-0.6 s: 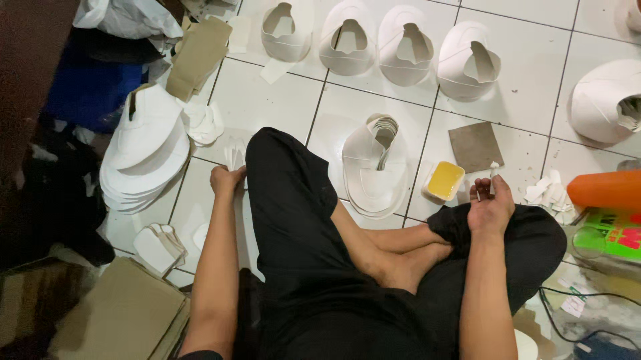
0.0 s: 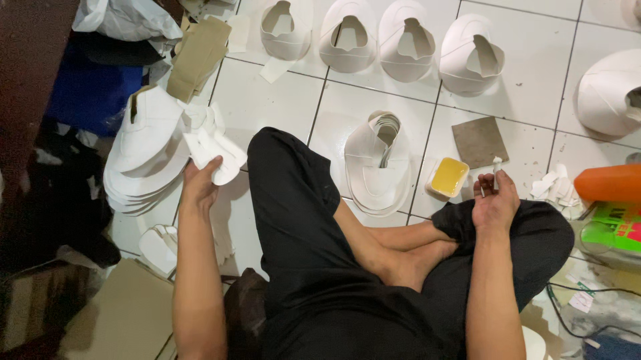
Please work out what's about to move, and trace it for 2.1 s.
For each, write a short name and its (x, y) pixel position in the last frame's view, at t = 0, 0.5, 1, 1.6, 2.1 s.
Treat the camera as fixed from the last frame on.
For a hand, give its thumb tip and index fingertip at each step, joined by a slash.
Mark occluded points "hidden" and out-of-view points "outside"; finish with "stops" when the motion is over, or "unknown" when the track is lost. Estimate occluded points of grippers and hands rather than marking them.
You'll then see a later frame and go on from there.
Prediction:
bunch of white shoe cutout pieces: (214, 150) (287, 185) (223, 174) (230, 180) hidden
small stack of white shoe cutout pieces: (211, 242) (211, 242) (211, 242) (229, 238) (271, 178)
left hand: (226, 159)/(213, 155) (294, 192)/(291, 180) (232, 182)/(226, 176) (221, 239)/(207, 228) (243, 206)/(243, 203)

